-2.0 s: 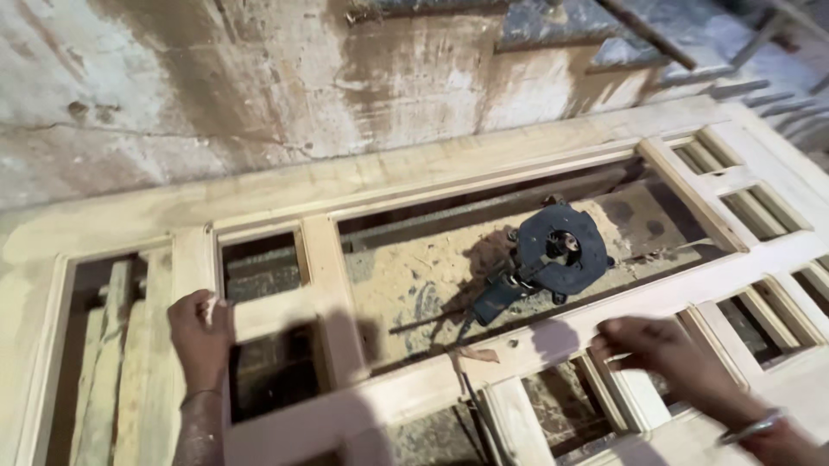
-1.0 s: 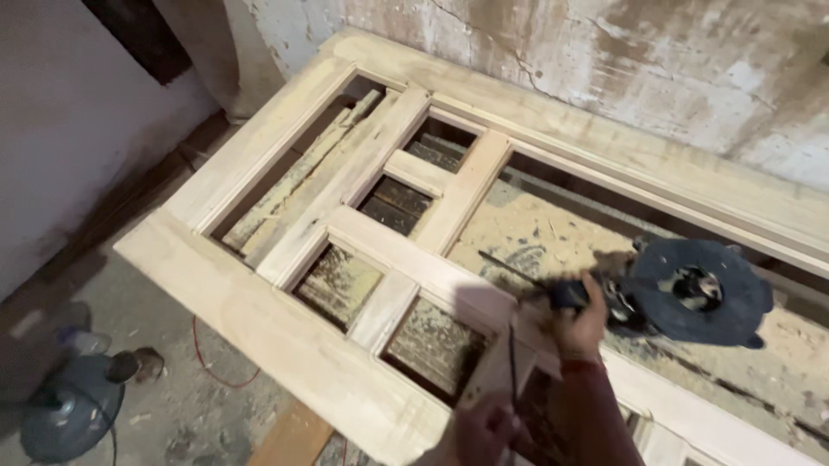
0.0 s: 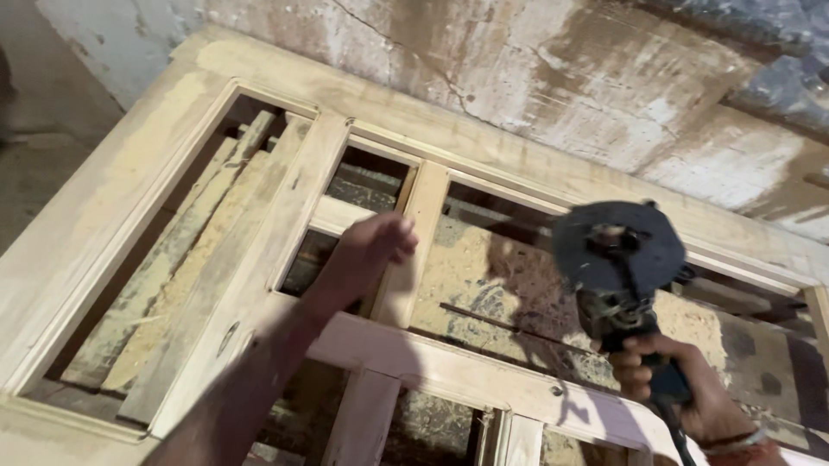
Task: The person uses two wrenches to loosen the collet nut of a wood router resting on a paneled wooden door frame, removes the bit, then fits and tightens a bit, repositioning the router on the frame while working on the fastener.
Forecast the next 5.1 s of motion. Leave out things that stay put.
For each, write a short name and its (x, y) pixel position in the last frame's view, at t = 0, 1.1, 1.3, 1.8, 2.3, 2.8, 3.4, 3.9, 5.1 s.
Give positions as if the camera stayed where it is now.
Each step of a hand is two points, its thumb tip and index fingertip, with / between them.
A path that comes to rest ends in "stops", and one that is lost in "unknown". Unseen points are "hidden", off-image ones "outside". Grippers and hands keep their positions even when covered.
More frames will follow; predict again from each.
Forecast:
blue and black wood router: (619, 278) (362, 142) (338, 150) (318, 155) (290, 134) (270, 107) (255, 96) (251, 86) (253, 83)
left hand: (407, 222)/(415, 235) (292, 110)/(294, 109) (269, 118)/(282, 120) (245, 95)/(235, 87) (229, 69)/(224, 68) (233, 79)/(235, 77) (212, 67)/(223, 68) (209, 63)/(226, 59) (225, 55)/(230, 50)
right hand: (639, 344)/(635, 349) (451, 179)/(451, 151) (431, 174)/(429, 145) (419, 162)/(419, 142) (397, 171)/(407, 162) (375, 177)/(384, 152) (372, 171)/(375, 160) (368, 157)/(370, 149) (369, 159)/(369, 150)

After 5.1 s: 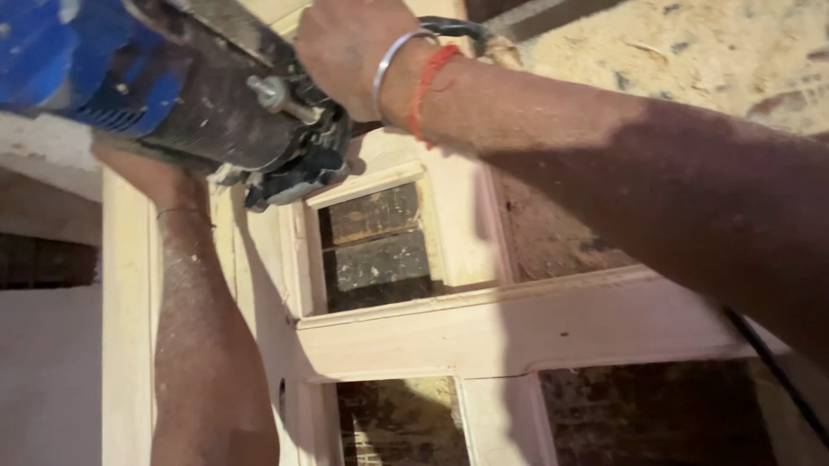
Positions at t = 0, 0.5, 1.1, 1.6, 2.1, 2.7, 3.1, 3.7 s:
blue and black wood router: (181, 93) (215, 97) (205, 96) (205, 98) (198, 99) (195, 97) (197, 96) (233, 97)
left hand: (135, 89)/(136, 79) (145, 87)/(158, 84) (156, 86)/(159, 81) (156, 96)/(156, 94) (148, 87)/(147, 84) (142, 92)/(148, 92) (138, 89)/(146, 90) (165, 86)/(176, 80)
right hand: (344, 70)/(335, 59) (374, 76)/(364, 52) (364, 83)/(358, 53) (373, 85)/(370, 67) (363, 75)/(367, 54) (362, 71)/(362, 56) (361, 70)/(367, 53) (383, 80)/(375, 52)

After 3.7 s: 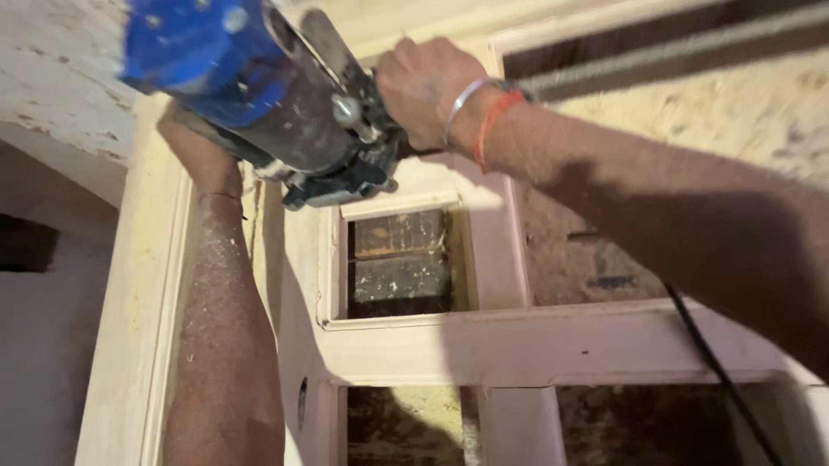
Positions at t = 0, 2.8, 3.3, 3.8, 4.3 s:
blue and black wood router: (272, 106) hidden outside outside outside
left hand: (205, 85)/(215, 81) (308, 235)/(261, 216) (309, 219)/(263, 214) (314, 207)/(269, 210) (321, 215)/(270, 205)

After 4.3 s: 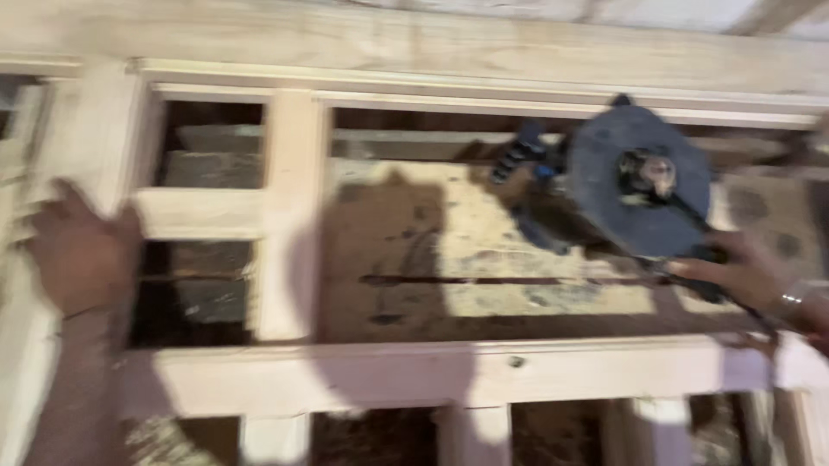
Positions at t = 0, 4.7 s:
blue and black wood router: (619, 188) (575, 207)
left hand: (132, 208)/(56, 187) (134, 184)/(89, 187)
right hand: (674, 271)/(686, 273) (646, 285)/(664, 273)

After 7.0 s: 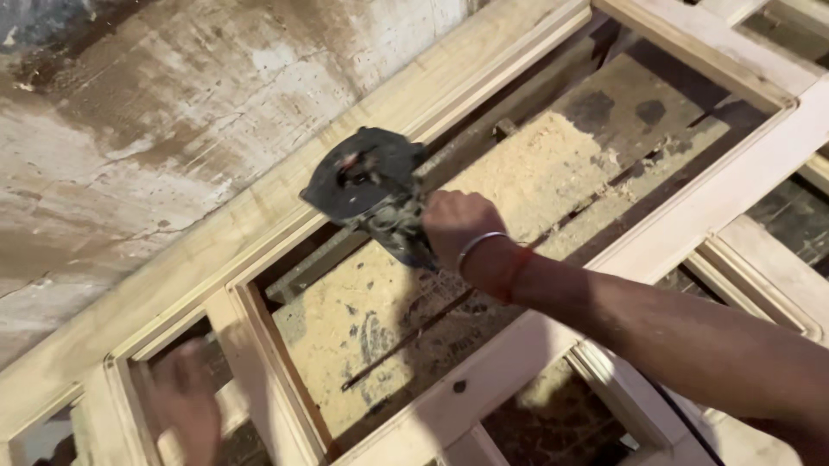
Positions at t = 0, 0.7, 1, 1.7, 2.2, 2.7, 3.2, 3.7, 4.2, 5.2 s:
blue and black wood router: (378, 192) (340, 200) (331, 205) (342, 203) (338, 200) (344, 201) (370, 205) (399, 186) (422, 163) (498, 112)
left hand: (185, 342)/(196, 337) (308, 224)/(323, 247) (301, 227)/(316, 247) (311, 231)/(324, 252) (310, 223)/(323, 246) (318, 224)/(329, 245) (366, 232)/(371, 242) (396, 210)/(393, 226) (424, 185)/(415, 203) (215, 388)/(172, 397)
right hand: (442, 215)/(447, 211) (393, 246)/(401, 239) (381, 246)/(389, 232) (391, 266)/(401, 236) (389, 264)/(395, 238) (399, 265)/(403, 234) (431, 255)/(434, 244) (445, 248)/(464, 217) (475, 233)/(491, 190) (563, 179)/(582, 140)

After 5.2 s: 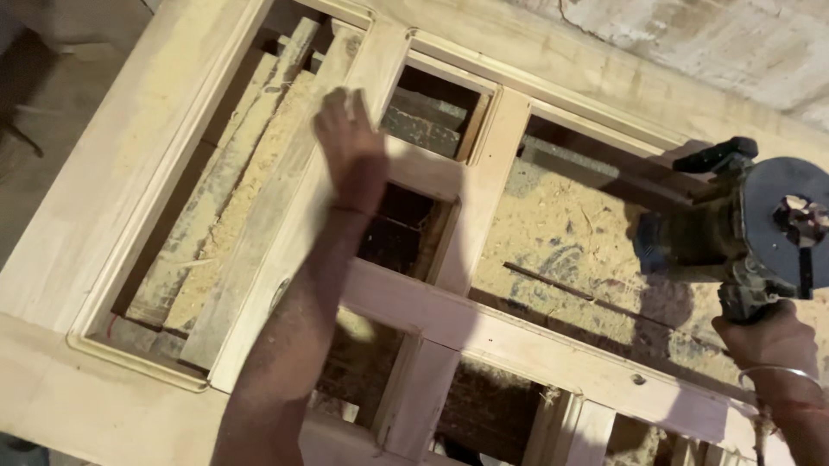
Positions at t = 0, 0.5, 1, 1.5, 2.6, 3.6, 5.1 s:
blue and black wood router: (758, 230) (740, 230) (682, 206) (660, 196) (670, 216) (732, 194) (732, 194)
left hand: (385, 128)/(366, 95) (360, 121)/(332, 95) (418, 237)/(421, 212) (514, 305)/(510, 290) (524, 293)/(516, 273) (374, 180)/(368, 161) (388, 157)/(385, 167)
right hand: (718, 319)/(767, 318) (690, 321)/(739, 315) (634, 277)/(672, 275) (613, 270)/(652, 258) (629, 302)/(674, 294) unknown

